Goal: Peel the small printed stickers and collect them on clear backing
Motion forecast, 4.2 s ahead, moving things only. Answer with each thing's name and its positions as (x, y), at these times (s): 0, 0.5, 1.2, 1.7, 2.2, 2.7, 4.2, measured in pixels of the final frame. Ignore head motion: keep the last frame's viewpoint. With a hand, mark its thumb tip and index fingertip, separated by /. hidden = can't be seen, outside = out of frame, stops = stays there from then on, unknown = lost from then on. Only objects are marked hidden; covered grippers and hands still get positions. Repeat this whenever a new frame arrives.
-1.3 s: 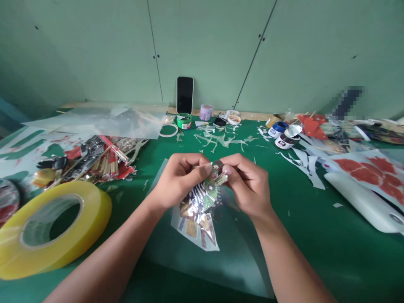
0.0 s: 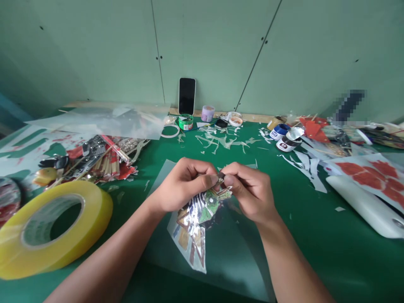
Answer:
shiny printed sticker sheet: (198, 216) (197, 218) (197, 218) (198, 217) (197, 218) (196, 219) (207, 210)
left hand: (226, 178)/(212, 192) (225, 178)/(210, 193) (225, 177)/(211, 192) (227, 180)/(208, 192) (224, 179)/(209, 192) (227, 182)/(209, 194) (231, 178)/(217, 186)
right hand: (223, 177)/(219, 189) (223, 178)/(218, 189) (223, 179)/(218, 191) (222, 179)/(222, 193) (222, 183)/(223, 194) (222, 182)/(225, 196) (222, 173)/(227, 179)

